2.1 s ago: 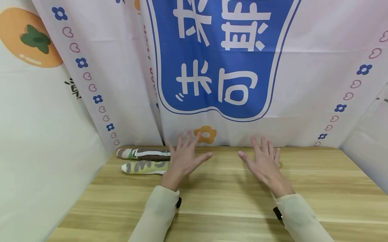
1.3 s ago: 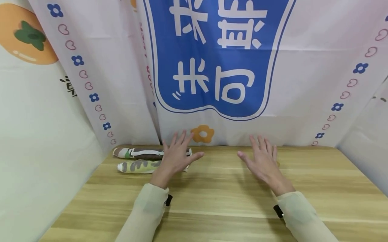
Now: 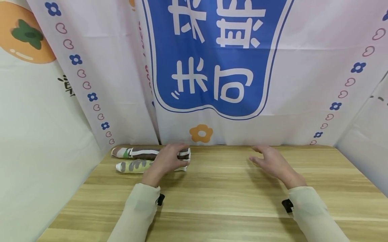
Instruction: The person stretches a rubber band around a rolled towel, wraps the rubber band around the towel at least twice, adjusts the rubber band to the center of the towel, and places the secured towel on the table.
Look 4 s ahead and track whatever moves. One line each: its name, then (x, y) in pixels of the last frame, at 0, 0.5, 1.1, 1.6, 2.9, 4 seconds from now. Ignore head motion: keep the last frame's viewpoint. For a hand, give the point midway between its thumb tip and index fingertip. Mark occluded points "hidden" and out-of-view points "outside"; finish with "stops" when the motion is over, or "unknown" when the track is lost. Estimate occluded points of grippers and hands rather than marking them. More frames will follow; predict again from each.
yellow and gray rolled towel: (151, 165) (151, 165) (151, 165) (151, 165) (156, 165) (164, 164)
left hand: (184, 155) (181, 156) (177, 161) (173, 165) (172, 163) (180, 160)
right hand: (245, 152) (250, 159) (256, 163) (258, 167) (261, 153) (261, 148)

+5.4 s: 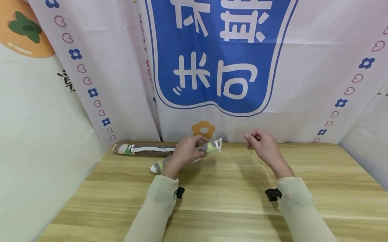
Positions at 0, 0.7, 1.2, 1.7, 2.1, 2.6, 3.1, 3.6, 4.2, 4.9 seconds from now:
yellow and gray rolled towel: (186, 156) (195, 157) (197, 159) (198, 159) (197, 159) (196, 157) (193, 154) stops
thin yellow rubber band: (249, 149) (241, 148) (236, 150) (235, 151) (232, 153) (229, 152) (222, 147) (219, 146) (223, 148) (219, 146)
left hand: (202, 148) (212, 151) (216, 153) (217, 151) (217, 151) (215, 149) (210, 143) (209, 141) (209, 141) (206, 138)
right hand: (240, 138) (234, 139) (228, 142) (223, 144) (221, 146) (220, 146) (220, 151) (217, 153) (223, 150) (220, 158)

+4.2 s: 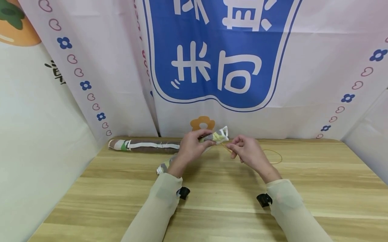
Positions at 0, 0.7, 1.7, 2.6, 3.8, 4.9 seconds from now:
thin yellow rubber band: (224, 145) (220, 143) (215, 138) (217, 140) (219, 133) (222, 139)
left hand: (209, 138) (206, 134) (204, 134) (202, 132) (208, 129) (210, 138)
right hand: (223, 147) (221, 156) (205, 145) (211, 134) (219, 134) (218, 134)

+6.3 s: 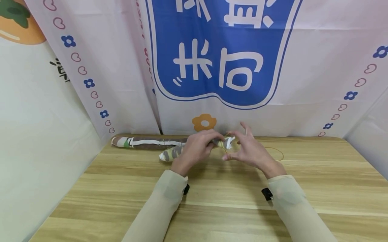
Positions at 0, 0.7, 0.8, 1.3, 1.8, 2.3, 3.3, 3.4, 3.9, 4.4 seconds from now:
yellow and gray rolled towel: (196, 149) (202, 143) (202, 143) (199, 144) (203, 145) (208, 151) (198, 142) (198, 142) (198, 142) (195, 142)
thin yellow rubber band: (225, 146) (220, 136) (220, 134) (220, 132) (224, 132) (230, 143) (217, 135) (217, 136) (217, 131) (216, 136)
left hand: (215, 142) (213, 129) (213, 129) (211, 127) (215, 128) (225, 139) (208, 122) (207, 123) (206, 123) (201, 123)
right hand: (219, 145) (216, 136) (217, 136) (220, 141) (224, 136) (230, 143) (215, 155) (213, 154) (207, 142) (207, 139)

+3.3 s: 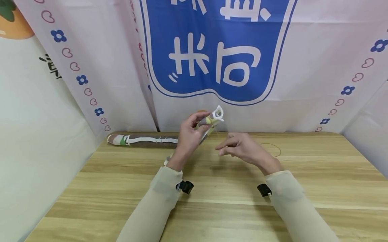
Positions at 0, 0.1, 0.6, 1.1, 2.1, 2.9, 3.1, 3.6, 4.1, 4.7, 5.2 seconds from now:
yellow and gray rolled towel: (195, 139) (195, 139) (195, 140) (192, 140) (187, 138) (195, 141) (197, 141) (199, 141) (195, 140) (191, 141) (192, 143)
thin yellow rubber band: (215, 132) (215, 133) (214, 128) (213, 133) (213, 131) (214, 121) (216, 122) (219, 125) (219, 127) (221, 133) (222, 137)
left hand: (205, 119) (204, 120) (203, 120) (198, 120) (192, 116) (204, 116) (207, 118) (209, 121) (209, 125) (212, 131) (214, 135)
right hand: (213, 152) (210, 152) (204, 140) (203, 136) (210, 127) (214, 127) (215, 125) (216, 124) (217, 125) (216, 129) (214, 138)

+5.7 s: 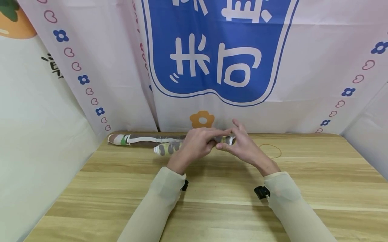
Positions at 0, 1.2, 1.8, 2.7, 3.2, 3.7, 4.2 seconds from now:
yellow and gray rolled towel: (194, 145) (201, 144) (200, 146) (202, 151) stops
thin yellow rubber band: (223, 140) (221, 134) (219, 128) (223, 126) (222, 127) (223, 128) (225, 128)
left hand: (217, 136) (213, 130) (210, 124) (212, 125) (213, 126) (214, 127) (216, 128)
right hand: (213, 140) (217, 134) (215, 134) (220, 125) (218, 129) (217, 137) (222, 136)

